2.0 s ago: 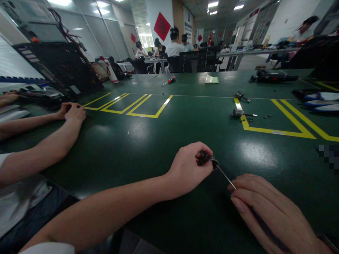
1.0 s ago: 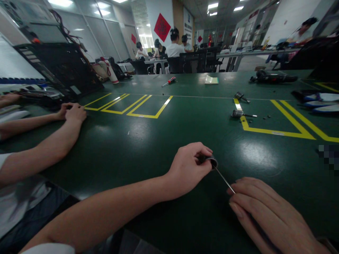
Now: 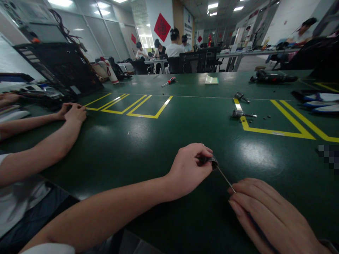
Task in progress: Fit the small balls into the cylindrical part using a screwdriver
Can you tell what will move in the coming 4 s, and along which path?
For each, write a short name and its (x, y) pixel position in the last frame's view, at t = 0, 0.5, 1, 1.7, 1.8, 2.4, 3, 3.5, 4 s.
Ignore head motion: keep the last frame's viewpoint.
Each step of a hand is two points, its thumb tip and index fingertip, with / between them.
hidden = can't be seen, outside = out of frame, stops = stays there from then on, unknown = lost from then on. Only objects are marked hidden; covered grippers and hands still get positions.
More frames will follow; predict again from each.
cylindrical metal housing with shaft: (210, 162) (203, 148) (193, 109) (192, 107) (193, 108) (192, 109) (204, 153) (199, 133) (192, 114)
purple-handled screwdriver: (243, 203) (241, 199) (232, 181) (221, 169) (222, 170) (221, 169) (253, 158) (227, 139) (208, 114)
left hand: (213, 164)/(214, 162) (205, 149)/(204, 147) (194, 110)/(194, 109) (196, 111)/(196, 104) (194, 113)/(196, 104) (194, 113)/(193, 107) (214, 164)/(209, 153) (206, 135)/(203, 134) (198, 118)/(196, 117)
right hand: (245, 208)/(228, 204) (244, 199)/(230, 202) (223, 177)/(218, 185) (212, 165)/(210, 174) (212, 167)/(210, 176) (211, 165)/(209, 176) (242, 147)/(236, 161) (217, 134)/(215, 142) (209, 109)/(208, 114)

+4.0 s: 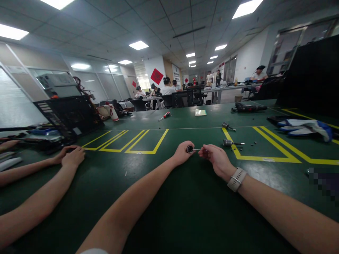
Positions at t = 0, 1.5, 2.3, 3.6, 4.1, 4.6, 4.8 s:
right hand: (203, 146)/(203, 150) (204, 147)/(205, 151) (207, 148)/(207, 152) (199, 153)/(199, 155) (202, 150)/(202, 154) stops

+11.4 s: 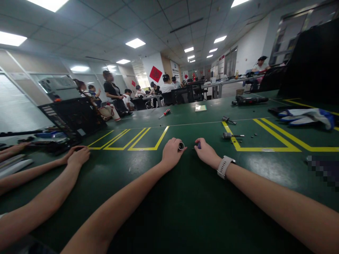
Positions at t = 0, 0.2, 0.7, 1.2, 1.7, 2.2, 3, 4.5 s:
cylindrical metal housing with shaft: (181, 146) (173, 144) (173, 149) (190, 162) (206, 186) (210, 194) (216, 203) (226, 208)
purple-handled screwdriver: (198, 145) (187, 151) (220, 229) (264, 197) (266, 206) (288, 224) (267, 218) (272, 207)
left hand: (185, 148)/(181, 145) (178, 144)/(174, 143) (185, 151)/(180, 149) (193, 164)/(196, 158) (211, 194)/(210, 176) (215, 206)/(215, 182) (223, 213)/(225, 195) (230, 217)/(237, 202)
right hand: (195, 146)/(194, 143) (184, 154)/(183, 151) (225, 245)/(207, 240) (253, 198)/(243, 200) (247, 196)/(254, 219) (267, 217)/(264, 234) (249, 211)/(252, 231) (258, 206)/(260, 206)

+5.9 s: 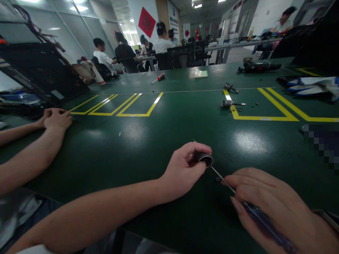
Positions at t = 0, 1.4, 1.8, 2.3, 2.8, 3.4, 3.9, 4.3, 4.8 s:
cylindrical metal housing with shaft: (204, 159) (201, 156) (201, 156) (203, 156) (202, 157) (199, 153) (199, 154) (200, 155) (201, 156)
purple-handled screwdriver: (247, 205) (267, 176) (266, 179) (250, 204) (250, 206) (263, 178) (261, 175) (255, 173) (258, 174)
small metal ring: (220, 176) (220, 176) (218, 176) (214, 160) stops
small metal ring: (218, 179) (218, 179) (218, 179) (218, 179) (218, 179) (218, 179) (217, 178) (213, 175) (213, 172)
left hand: (208, 165)/(212, 154) (204, 161)/(208, 149) (204, 163)/(209, 149) (205, 162)/(207, 148) (207, 161)/(207, 149) (203, 158)/(204, 146) (204, 159)/(204, 147) (204, 160)/(205, 148) (207, 163)/(206, 150)
right hand: (242, 204)/(226, 197) (252, 171)/(256, 179) (250, 174)/(253, 182) (248, 203)/(239, 212) (247, 209)/(237, 214) (247, 172)/(253, 179) (247, 171)/(248, 178) (242, 170)/(236, 172) (227, 171)/(229, 179)

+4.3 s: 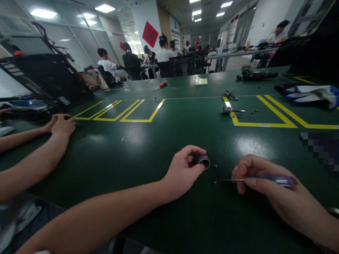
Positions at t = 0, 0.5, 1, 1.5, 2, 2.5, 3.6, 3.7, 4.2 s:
purple-handled screwdriver: (257, 181) (260, 182) (267, 189) (267, 187) (269, 204) (273, 188) (266, 186) (266, 194) (246, 208)
right hand: (244, 177)/(239, 179) (229, 178)/(232, 186) (234, 181)/(222, 181) (233, 178)/(220, 179) (243, 201)/(227, 195) (239, 177)/(223, 178) (233, 180)/(236, 191) (234, 184)/(235, 195) (236, 202)/(222, 193)

